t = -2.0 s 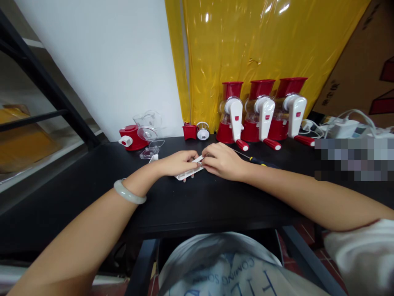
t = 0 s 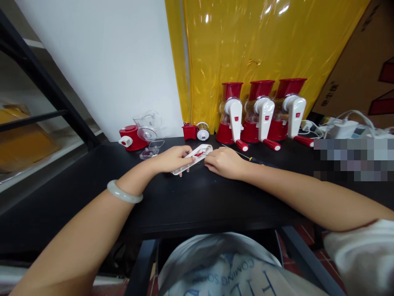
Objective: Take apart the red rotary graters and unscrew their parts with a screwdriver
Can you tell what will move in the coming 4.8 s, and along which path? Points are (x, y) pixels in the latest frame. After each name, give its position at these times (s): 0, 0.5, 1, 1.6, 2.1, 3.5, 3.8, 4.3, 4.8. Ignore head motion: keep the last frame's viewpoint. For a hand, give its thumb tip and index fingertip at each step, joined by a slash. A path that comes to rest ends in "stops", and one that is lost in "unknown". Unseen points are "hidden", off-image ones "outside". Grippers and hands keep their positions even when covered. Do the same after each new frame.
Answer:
white crank arm with red grip: (192, 160) (192, 160) (192, 161) (194, 162) (194, 164) (191, 167) stops
right hand: (208, 165)/(210, 165) (205, 164)/(208, 163) (206, 158)/(206, 154) (206, 156)/(205, 142) (205, 160)/(203, 148) (203, 163)/(201, 153) stops

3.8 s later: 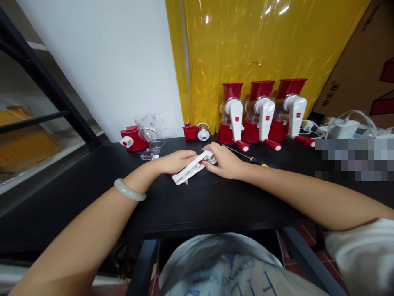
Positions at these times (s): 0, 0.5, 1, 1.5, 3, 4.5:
left hand: (203, 161)/(198, 165) (203, 159)/(197, 164) (203, 160)/(198, 164) (201, 157)/(197, 164) (200, 154)/(196, 161) (199, 152)/(194, 159)

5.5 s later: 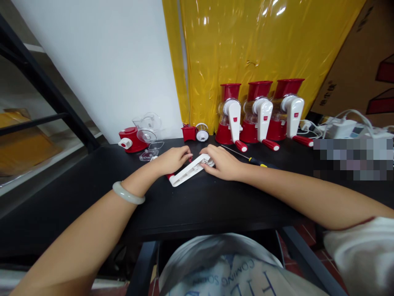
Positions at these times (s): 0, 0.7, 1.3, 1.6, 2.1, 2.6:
white crank arm with red grip: (190, 169) (190, 165) (161, 138) (133, 157) (135, 168) (139, 173)
left hand: (192, 155)/(190, 159) (196, 152)/(190, 161) (161, 144)/(147, 145) (139, 158)/(125, 157) (144, 173)/(130, 175) (154, 168)/(138, 175)
right hand: (202, 165)/(200, 157) (203, 160)/(201, 152) (206, 154)/(204, 141) (206, 158)/(202, 148) (205, 161)/(201, 153) (205, 161)/(201, 155)

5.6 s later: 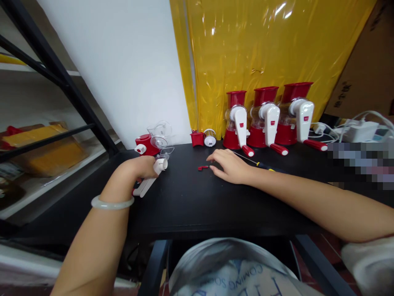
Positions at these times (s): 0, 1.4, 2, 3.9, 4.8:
red food pusher: (236, 99) (236, 99) (236, 99) (235, 98) (242, 75)
left hand: (158, 180)/(157, 172) (162, 172)/(160, 159) (164, 169)/(165, 159) (200, 147)/(199, 149) (199, 155)/(202, 157)
right hand: (212, 168)/(208, 163) (211, 168)/(207, 164) (212, 169)/(208, 164) (232, 98)/(239, 86) (229, 77)/(245, 50)

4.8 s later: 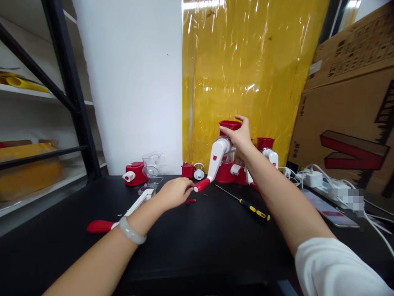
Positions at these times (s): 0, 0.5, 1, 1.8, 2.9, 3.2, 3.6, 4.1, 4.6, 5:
red rotary grater: (226, 160) (219, 170) (219, 174) (223, 174) (223, 177) stops
red food pusher: (230, 130) (222, 140) (222, 145) (226, 146) (224, 150) (223, 150) (225, 151) (226, 152) (226, 152) (226, 147)
right hand: (221, 129)/(231, 115) (215, 134)/(228, 125) (213, 140)/(225, 134) (218, 142)/(229, 146) (212, 142)/(227, 146) (211, 142)/(225, 146) (215, 142)/(229, 149) (215, 144)/(230, 151) (216, 144)/(230, 150) (218, 138)/(231, 145)

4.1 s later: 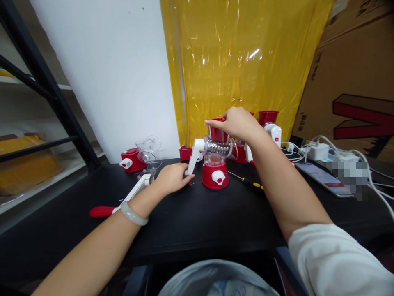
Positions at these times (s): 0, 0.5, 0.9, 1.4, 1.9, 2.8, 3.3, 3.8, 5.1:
red food pusher: (219, 130) (219, 130) (219, 124) (221, 110) (204, 122) (187, 150) (174, 148) (177, 154) (185, 158)
left hand: (193, 176)/(187, 175) (194, 176)/(188, 175) (194, 176)/(188, 175) (193, 176)/(187, 175) (194, 165)/(186, 142) (194, 162)/(178, 138) (182, 152)/(161, 136) (179, 157)/(173, 152) (187, 163)/(183, 157)
right hand: (206, 122)/(224, 129) (207, 122)/(224, 127) (209, 114)/(225, 122) (214, 102)/(228, 112) (201, 120)/(214, 122) (191, 149)/(189, 146) (188, 146)/(185, 143) (210, 118)/(212, 121) (219, 116)/(221, 117)

